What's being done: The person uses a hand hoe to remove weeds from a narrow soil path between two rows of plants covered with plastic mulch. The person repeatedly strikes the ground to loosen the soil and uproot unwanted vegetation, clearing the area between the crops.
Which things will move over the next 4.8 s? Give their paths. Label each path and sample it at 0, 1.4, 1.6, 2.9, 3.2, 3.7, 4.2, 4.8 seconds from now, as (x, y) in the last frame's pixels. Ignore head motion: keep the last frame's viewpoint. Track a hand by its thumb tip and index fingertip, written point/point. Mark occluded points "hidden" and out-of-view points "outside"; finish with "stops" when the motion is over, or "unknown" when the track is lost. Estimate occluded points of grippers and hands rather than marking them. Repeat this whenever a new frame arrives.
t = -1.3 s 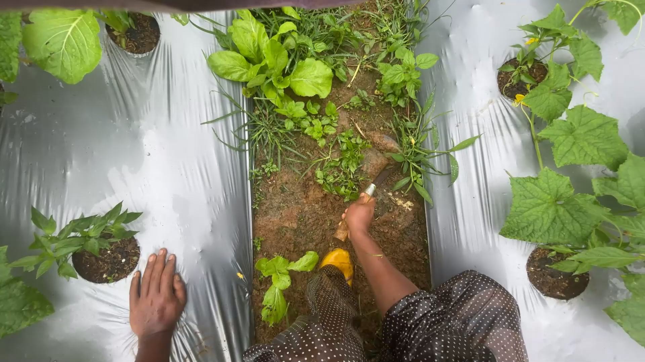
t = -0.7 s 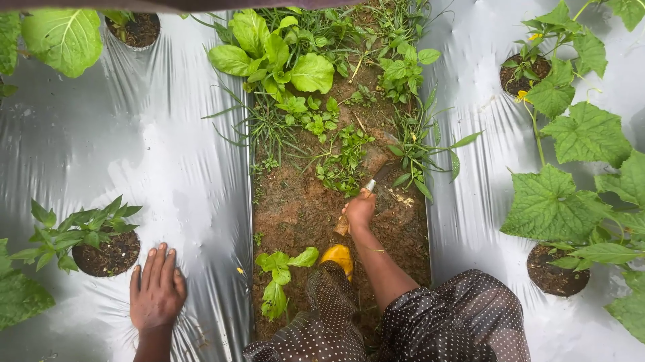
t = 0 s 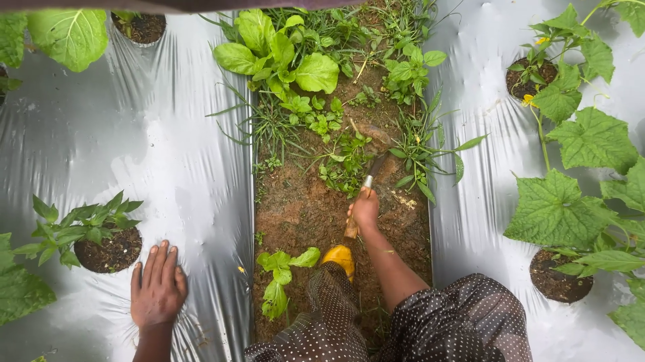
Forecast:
hand hoe with wooden handle: (368, 182) (371, 179) (360, 188) (355, 168) (353, 160) (346, 180) (350, 192) (366, 175)
small broadleaf weed: (321, 118) (321, 118) (321, 118) (321, 118) (321, 118) (316, 121) (301, 111) (301, 111)
right hand: (364, 189)/(357, 193) (367, 188)/(364, 184) (360, 197)/(358, 194) (350, 180)/(347, 178) (349, 171)/(343, 172) (345, 191)/(343, 188) (350, 203)/(344, 204) (365, 184)/(360, 183)

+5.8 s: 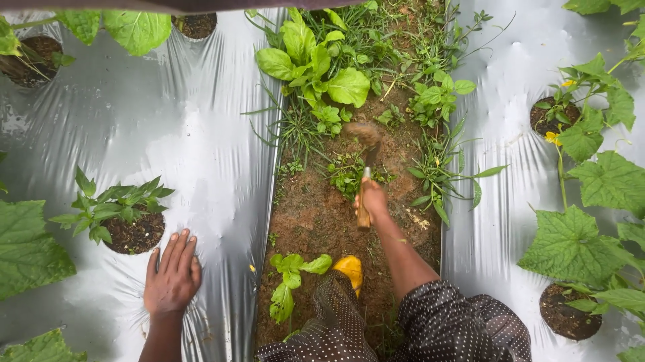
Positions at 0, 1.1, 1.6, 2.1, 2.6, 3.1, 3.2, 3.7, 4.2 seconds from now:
hand hoe with wooden handle: (366, 174) (354, 162) (355, 175) (345, 180) (333, 165) (334, 159) (336, 167) (338, 176) (337, 183)
tuft of grass: (298, 129) (298, 129) (298, 129) (298, 129) (298, 129) (298, 129) (298, 129) (298, 129) (294, 153)
small broadleaf weed: (329, 121) (335, 139) (334, 148) (332, 152) (329, 150) (327, 151) (327, 155) (322, 162) (322, 172)
right hand: (367, 183)/(362, 182) (352, 167)/(347, 170) (355, 185)/(353, 183) (344, 192)/(341, 190) (333, 171)/(330, 173) (332, 167)/(327, 170) (334, 176)/(330, 180) (338, 184)/(337, 183) (342, 193)/(345, 191)

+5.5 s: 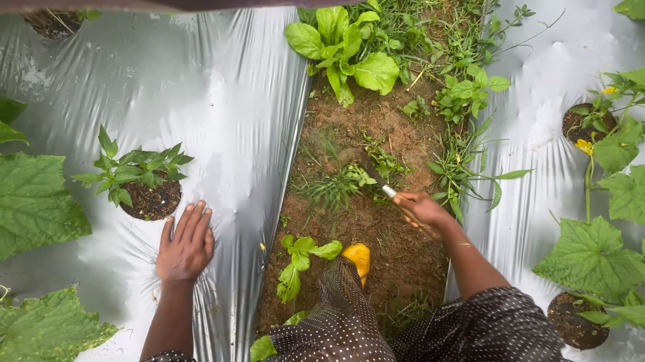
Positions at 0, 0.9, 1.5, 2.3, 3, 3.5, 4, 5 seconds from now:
hand hoe with wooden handle: (388, 191) (358, 187) (348, 197) (345, 208) (347, 207) (348, 224) (353, 226) (412, 216)
tuft of grass: (330, 188) (333, 190) (327, 191) (323, 199) (325, 201) (318, 214) (318, 220) (377, 221)
small broadleaf weed: (357, 176) hidden hidden hidden hidden hidden hidden (340, 195)
right hand: (398, 201)/(398, 197) (366, 196)/(367, 193) (354, 211)/(354, 207) (350, 220)/(352, 217) (352, 221)/(354, 216) (360, 235)/(360, 229) (364, 238)/(361, 230) (424, 225)/(421, 220)

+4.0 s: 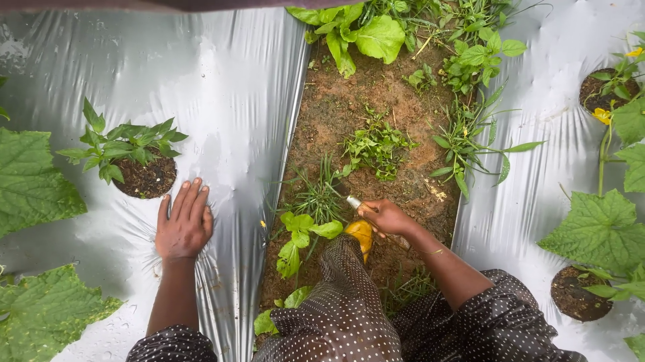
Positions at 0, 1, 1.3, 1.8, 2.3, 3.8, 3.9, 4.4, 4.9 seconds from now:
hand hoe with wooden handle: (354, 202) (415, 191) (441, 167) (411, 179) (407, 164) (409, 190) (412, 182) (411, 191) (404, 178)
clump of small-leaved weeds: (377, 146) (374, 143) (387, 151) (383, 155) (401, 168) stops
tuft of grass: (317, 196) (381, 197) (404, 216) stops
right hand: (365, 214)/(362, 206) (427, 200)/(423, 196) (453, 178)/(447, 176) (417, 188)/(416, 186) (414, 174)/(413, 170) (407, 200)/(400, 203) (412, 194)/(408, 190) (410, 200)/(408, 199) (410, 190)/(410, 189)

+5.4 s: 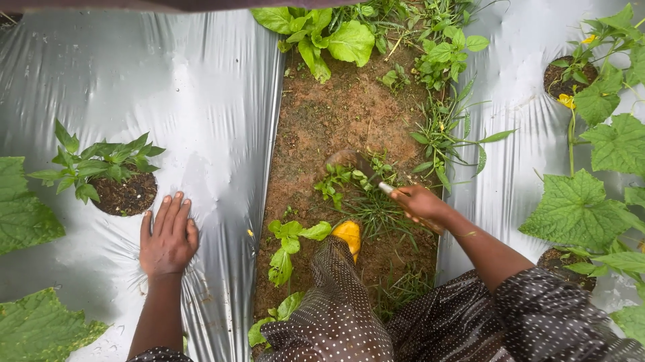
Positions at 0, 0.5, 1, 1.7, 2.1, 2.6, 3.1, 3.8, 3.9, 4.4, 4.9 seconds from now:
hand hoe with wooden handle: (386, 188) (379, 172) (377, 173) (372, 180) (423, 203) (422, 204) (388, 165) (457, 246) (464, 247) (457, 225) (481, 224)
clump of small-leaved weeds: (361, 176) (353, 179) (353, 179) (353, 179) (371, 193) (390, 191) (404, 214) (418, 253) (426, 237) stops
tuft of grass: (378, 212) (378, 212) (378, 212) (378, 212) (378, 212) (378, 212) (378, 212) (403, 277) (407, 266) stops
small broadleaf weed: (332, 185) (331, 189) (331, 189) (331, 189) (348, 191) (334, 164) (334, 164) hidden hidden hidden hidden
right hand: (397, 195)/(398, 193) (387, 180)/(387, 179) (382, 184)/(382, 182) (379, 189)/(378, 189) (434, 213)/(429, 214) (429, 213)/(430, 227) (397, 175)/(391, 176) (465, 251)/(464, 264) (476, 255)/(469, 258) (462, 229)/(464, 248) (489, 239)/(489, 252)

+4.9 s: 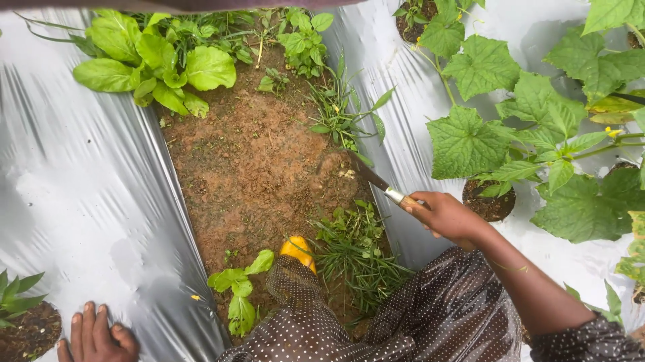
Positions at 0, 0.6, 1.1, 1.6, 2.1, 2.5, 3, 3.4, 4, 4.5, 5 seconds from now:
hand hoe with wooden handle: (394, 195) (385, 207) (392, 218) (390, 215) (393, 212) (396, 204) (404, 176) (373, 158) (361, 162) (358, 170) (326, 204)
left hand: (112, 324)/(102, 308) (192, 242)/(182, 222) (346, 197)/(353, 170) (335, 202)/(341, 189) (334, 213)/(341, 201) (331, 223)/(337, 208) (238, 215)/(238, 202) (125, 279)/(112, 267) (121, 278)/(101, 267) stops
right hand: (405, 207)/(411, 217) (396, 221)/(396, 233) (415, 233)/(403, 225) (411, 231)/(399, 224) (413, 227)/(400, 219) (412, 221)/(401, 215) (406, 199)/(411, 188) (368, 169)/(369, 168) (355, 171)/(357, 173) (353, 183)/(356, 176) (319, 205)/(314, 213)

